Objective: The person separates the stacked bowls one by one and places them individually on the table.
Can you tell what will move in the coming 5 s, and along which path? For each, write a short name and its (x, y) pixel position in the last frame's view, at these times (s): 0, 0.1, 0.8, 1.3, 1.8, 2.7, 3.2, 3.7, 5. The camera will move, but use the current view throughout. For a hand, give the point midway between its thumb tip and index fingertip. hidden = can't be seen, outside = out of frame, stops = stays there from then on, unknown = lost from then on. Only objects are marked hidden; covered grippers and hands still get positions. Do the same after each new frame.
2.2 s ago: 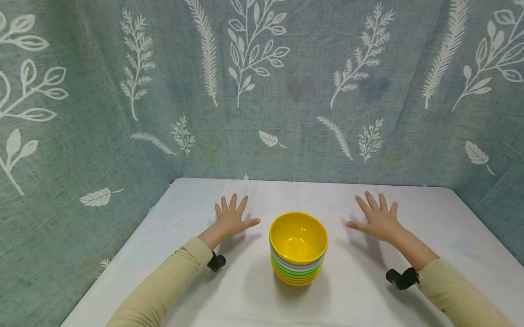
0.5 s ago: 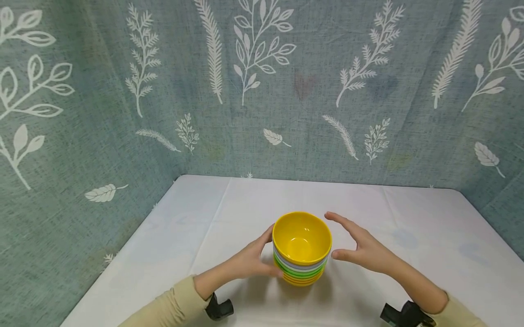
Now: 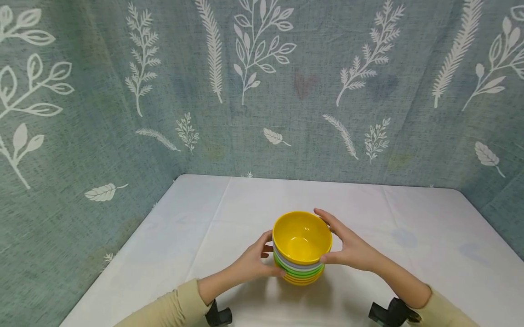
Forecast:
yellow plastic bowl: (302, 238) (302, 238) (302, 238) (300, 237) (301, 238) (301, 236) (300, 235) (300, 236) (310, 219)
right hand: (305, 232) (303, 232) (299, 234) (300, 232) (298, 232) (298, 229) (295, 239) (293, 231) (305, 216)

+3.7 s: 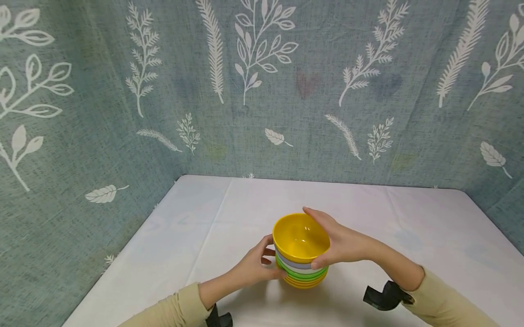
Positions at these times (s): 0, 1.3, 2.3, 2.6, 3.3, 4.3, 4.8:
yellow plastic bowl: (302, 238) (313, 222) (357, 200) (373, 195) (398, 190) (407, 203) (406, 203)
right hand: (296, 233) (307, 218) (350, 200) (367, 194) (393, 189) (400, 201) (399, 203)

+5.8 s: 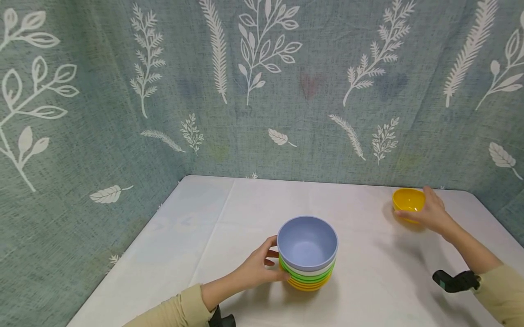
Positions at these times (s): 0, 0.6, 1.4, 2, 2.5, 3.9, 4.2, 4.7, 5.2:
blue plastic bowl: (307, 243) (307, 243) (307, 243) (308, 243) (307, 242) (321, 214) (326, 203) (335, 194) (340, 191)
right hand: (400, 198) (369, 206) (316, 233) (306, 239) (307, 239) (319, 211) (324, 201) (335, 191) (339, 187)

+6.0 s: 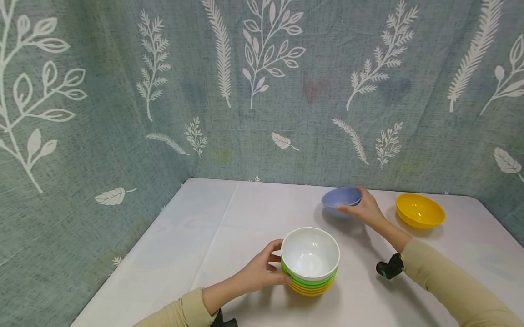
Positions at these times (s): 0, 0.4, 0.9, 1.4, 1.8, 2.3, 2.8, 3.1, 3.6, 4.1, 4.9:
left hand: (281, 257) (281, 256) (281, 257) (281, 257) (281, 258) (281, 258) (280, 257) (281, 254) (282, 249) (289, 246) (293, 247)
right hand: (337, 196) (337, 200) (333, 196) (342, 197) (345, 203) (345, 206) (346, 210) (346, 217) (333, 243) (317, 261) (317, 261)

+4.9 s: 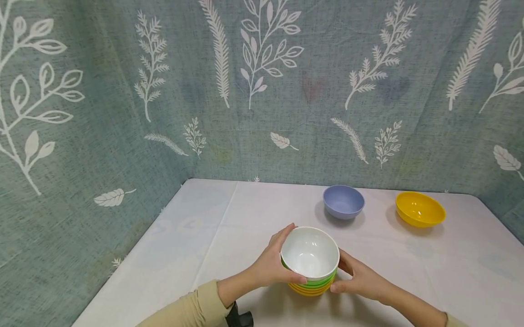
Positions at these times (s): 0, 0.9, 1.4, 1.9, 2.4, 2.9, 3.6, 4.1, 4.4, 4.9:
white plastic bowl: (310, 253) (302, 232) (291, 209) (289, 196) (282, 195) (279, 194) (277, 199) stops
left hand: (292, 247) (282, 227) (272, 206) (271, 193) (265, 190) (263, 191) (261, 196) stops

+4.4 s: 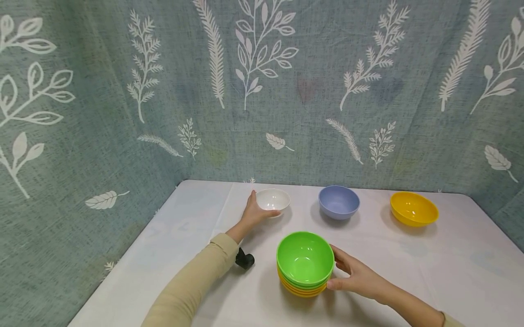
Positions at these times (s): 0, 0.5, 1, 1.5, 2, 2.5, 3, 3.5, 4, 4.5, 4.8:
left hand: (256, 200) (255, 200) (255, 199) (251, 197) (251, 199) (261, 211) (279, 237) (285, 247) (287, 252) (285, 250) (283, 246)

